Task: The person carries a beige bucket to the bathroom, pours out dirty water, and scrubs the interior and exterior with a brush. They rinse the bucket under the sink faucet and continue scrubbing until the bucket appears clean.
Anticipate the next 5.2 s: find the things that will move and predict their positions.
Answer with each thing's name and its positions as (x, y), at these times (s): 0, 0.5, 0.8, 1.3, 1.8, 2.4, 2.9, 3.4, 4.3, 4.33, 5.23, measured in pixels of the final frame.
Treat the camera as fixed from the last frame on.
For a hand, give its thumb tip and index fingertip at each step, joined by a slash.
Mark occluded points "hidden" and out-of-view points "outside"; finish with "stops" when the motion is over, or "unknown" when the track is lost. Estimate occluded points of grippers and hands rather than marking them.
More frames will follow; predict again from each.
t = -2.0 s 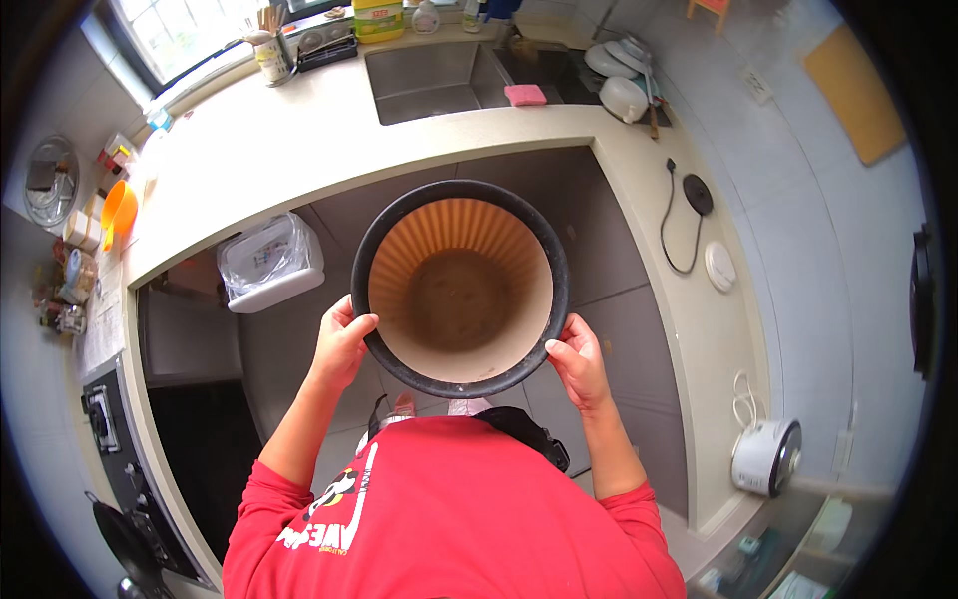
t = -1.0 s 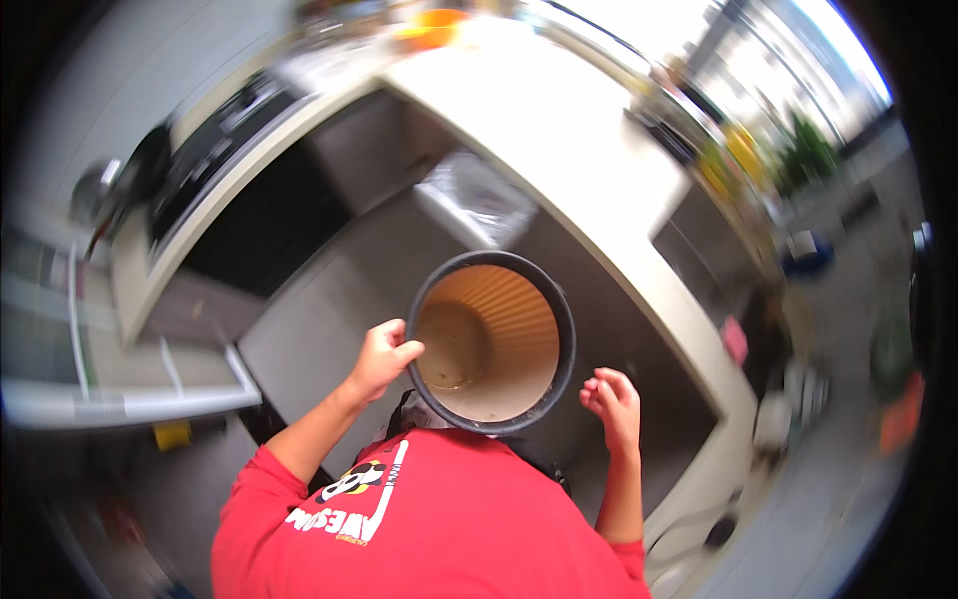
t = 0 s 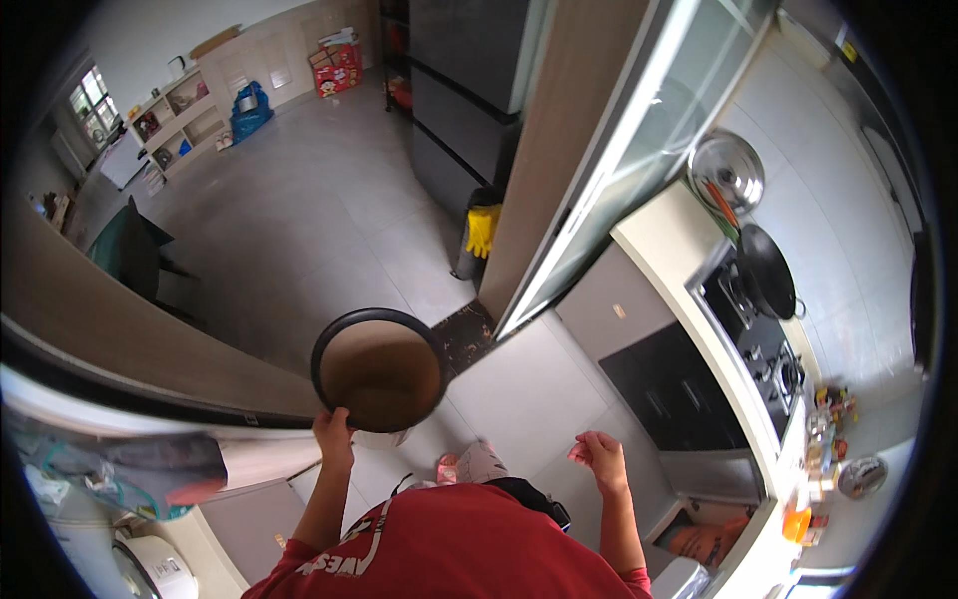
beige bucket with black rim: (379, 371) (267, 300) (240, 280) (205, 212) (179, 166) (148, 155) (117, 184) (97, 214) (76, 250) (75, 252) (52, 289)
left hand: (343, 409)/(342, 409) (251, 339)/(252, 341) (228, 314)/(232, 316) (192, 232)/(193, 235) (173, 178)/(175, 180) (145, 165)/(146, 166) (117, 185)/(117, 184) (95, 215)/(96, 214) (74, 251)/(75, 250) (73, 252)/(74, 251) (51, 287)/(52, 288)
right hand: (590, 434)/(578, 440) (464, 227)/(462, 222) (349, 153)/(348, 154) (333, 99)/(333, 103) (228, 86)/(227, 88) (220, 81)/(221, 82) (139, 128)/(137, 130) (140, 120)/(137, 122) (90, 168)/(91, 169) (90, 169)/(90, 169) (54, 217)/(54, 216)

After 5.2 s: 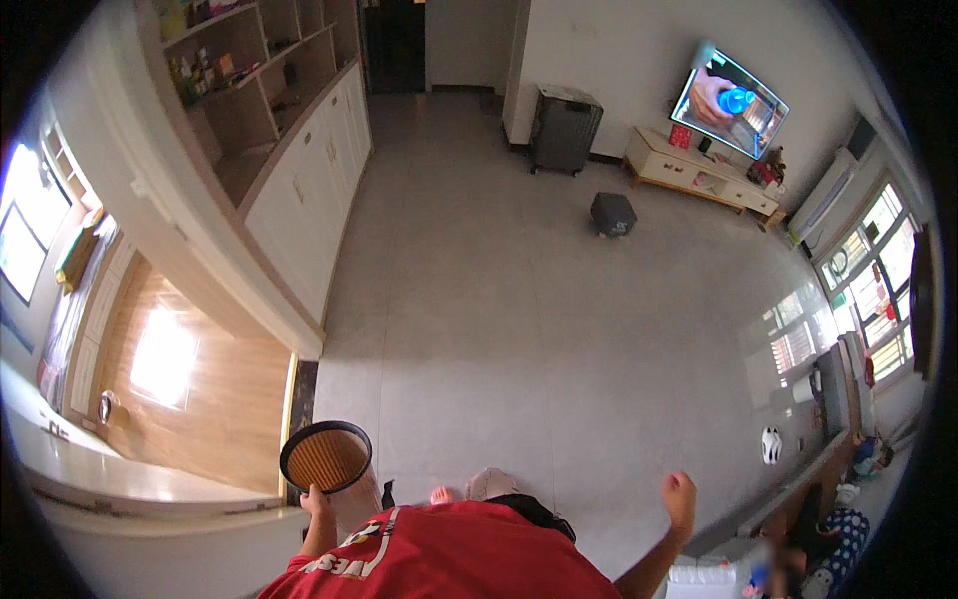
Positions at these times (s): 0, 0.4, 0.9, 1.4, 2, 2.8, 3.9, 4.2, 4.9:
beige bucket with black rim: (329, 464) (338, 374) (365, 288) (380, 180) (392, 136) (387, 69) (386, 37) (392, 29) (405, 26)
left hand: (312, 482)/(311, 486) (325, 388)/(326, 394) (362, 299)/(359, 306) (375, 185)/(372, 191) (383, 137)/(382, 142) (380, 69)/(378, 73) (379, 37)/(378, 39) (384, 30)/(383, 30) (398, 24)/(396, 24)
right hand: (669, 477)/(669, 477) (567, 295)/(566, 304) (505, 198)/(515, 222) (497, 144)/(500, 154) (488, 99)/(487, 104) (440, 38)/(440, 40) (456, 4)/(459, 1) (464, 8)/(467, 7) (427, 51)/(426, 52)

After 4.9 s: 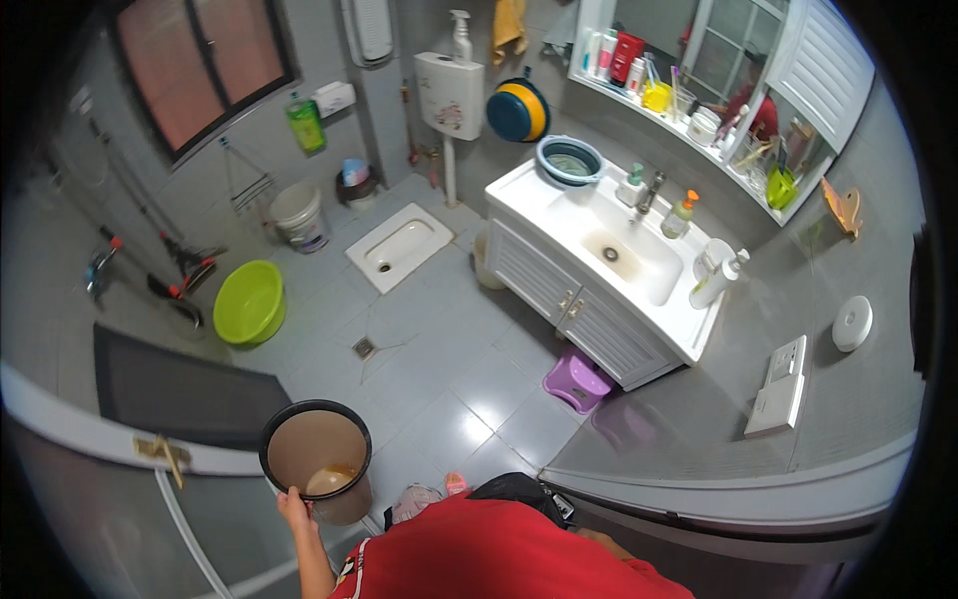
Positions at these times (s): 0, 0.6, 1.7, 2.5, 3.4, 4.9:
beige bucket with black rim: (317, 457) (365, 282) (403, 200) (412, 186) (428, 174) (413, 175)
blue collapsible basin: (569, 160) (569, 160) (569, 160) (574, 169) (518, 128) (455, 137)
green cloth: (567, 165) (567, 165) (569, 171) (576, 189) (541, 145) (470, 158)
left hand: (295, 485)/(293, 492) (332, 294)/(324, 296) (372, 204)/(366, 205) (383, 193)/(376, 193) (403, 187)/(402, 189) (405, 183)/(402, 187)
right hand: (581, 531)/(582, 536) (588, 391)/(586, 398) (563, 178)/(564, 181) (586, 201)/(588, 206) (560, 139)/(557, 134) (490, 146)/(490, 144)

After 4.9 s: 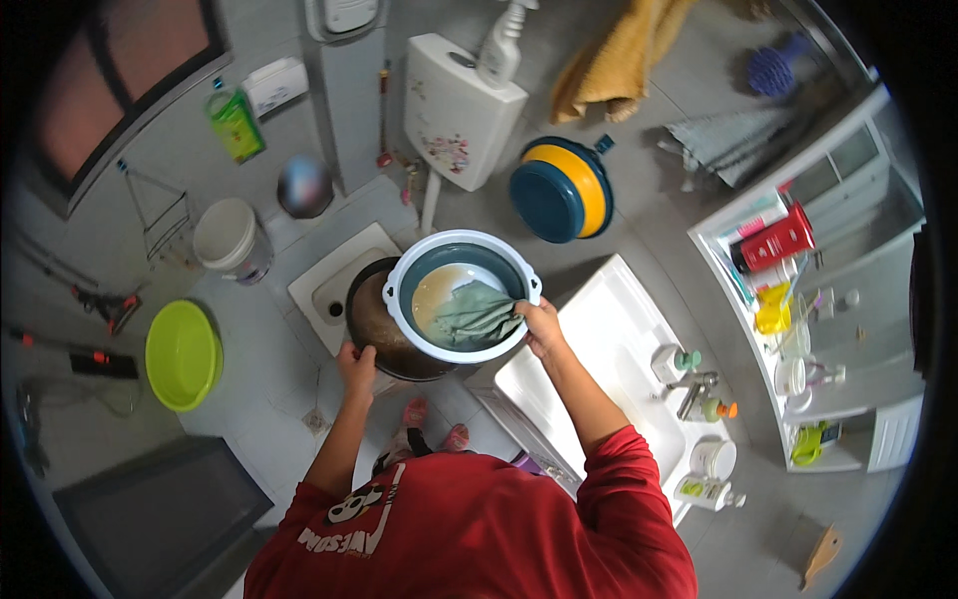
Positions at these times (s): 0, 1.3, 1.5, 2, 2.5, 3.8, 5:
beige bucket with black rim: (380, 326) (356, 341) (361, 337) (358, 351) (315, 345) (291, 290) (325, 263)
blue collapsible basin: (461, 297) (625, 335) (619, 331) (615, 322) stops
green cloth: (477, 314) (611, 334) (606, 333) stops
left hand: (367, 346)/(362, 350) (318, 371)/(309, 380) (319, 373)/(311, 383) (318, 410)/(314, 406) (270, 391)/(269, 380) (227, 300)/(227, 318) (257, 258)/(253, 275)
right hand: (515, 305)/(515, 299) (627, 373)/(631, 367) (618, 368)/(623, 362) (546, 374)/(534, 372) (385, 328)/(395, 331) (366, 317)/(375, 318) (396, 290)/(392, 272)

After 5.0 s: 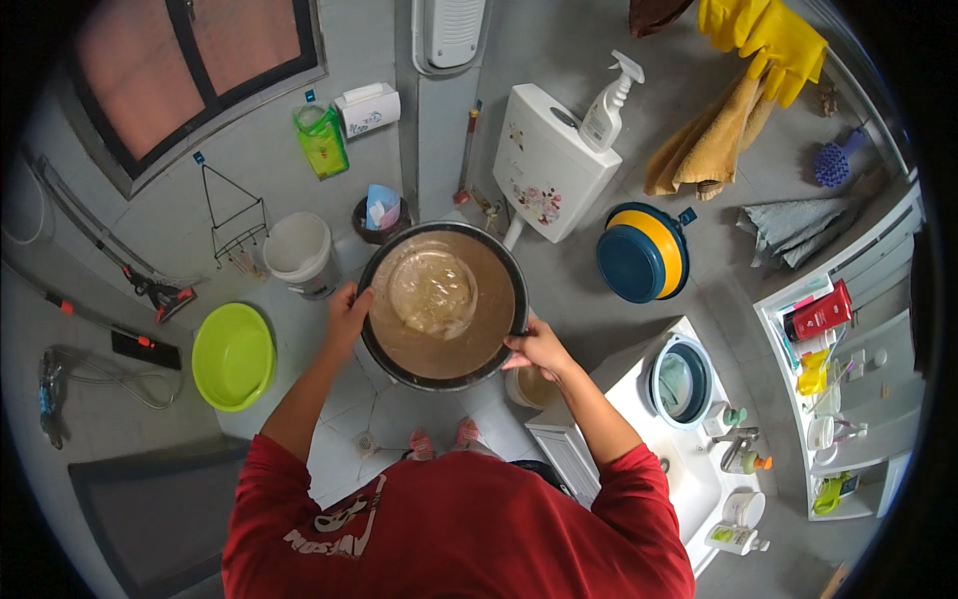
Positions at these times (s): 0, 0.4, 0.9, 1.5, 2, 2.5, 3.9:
beige bucket with black rim: (443, 305) (437, 320) (460, 292) (447, 306) (354, 327) (352, 316) (366, 330)
left hand: (372, 291)/(366, 306) (368, 297)/(363, 310) (393, 266)/(373, 279) (377, 285)/(363, 299) (311, 332)/(311, 342) (316, 326)/(312, 336) (397, 305)/(393, 311)
right hand: (508, 339)/(504, 322) (501, 349)/(496, 336) (516, 336)/(513, 321) (507, 339)/(502, 325) (426, 349)/(425, 353) (388, 336)/(382, 341) (399, 355)/(401, 355)

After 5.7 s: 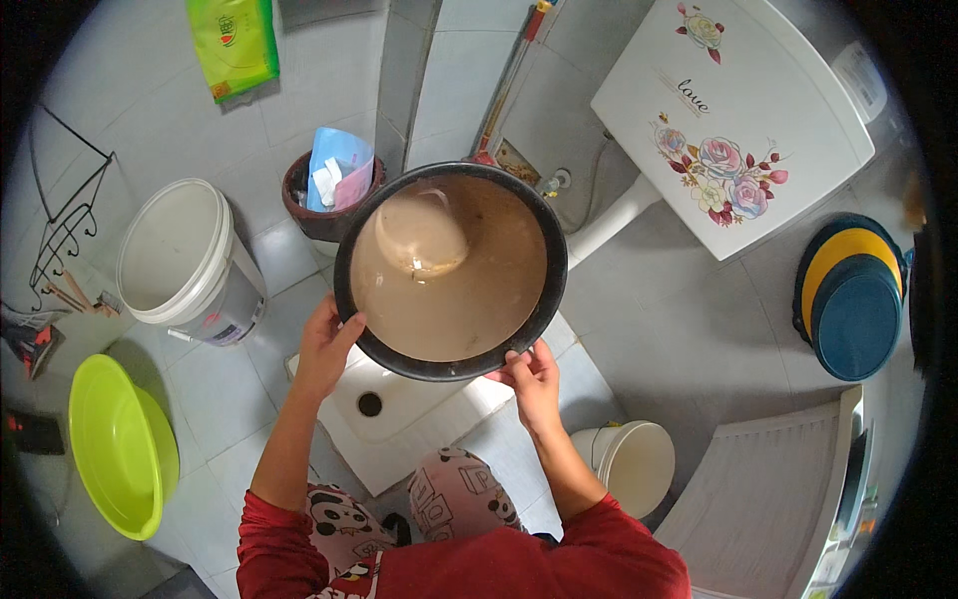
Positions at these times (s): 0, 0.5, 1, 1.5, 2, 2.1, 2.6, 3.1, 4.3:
beige bucket with black rim: (449, 271) (429, 274) (314, 353) (268, 401) (253, 397) (249, 397) (249, 407) (265, 401) (291, 397)
wooden brush with pink bristles: (533, 215) (533, 215) (533, 215) (528, 217) (537, 234) (544, 210) (454, 290) (360, 400) (330, 402)
left hand: (361, 314)/(358, 310) (343, 320)/(348, 311) (256, 406)/(254, 414) (226, 463)/(227, 465) (215, 460)/(216, 463) (214, 462)/(215, 466) (226, 461)/(227, 473) (276, 454)/(272, 467) (307, 440)/(293, 401)
right hand: (510, 354)/(512, 328) (506, 345)/(508, 316) (535, 243)/(533, 245) (538, 204)/(543, 210) (556, 204)/(558, 207) (568, 188)/(568, 192) (478, 294)/(478, 287) (400, 414)/(384, 398) (347, 422)/(344, 410)

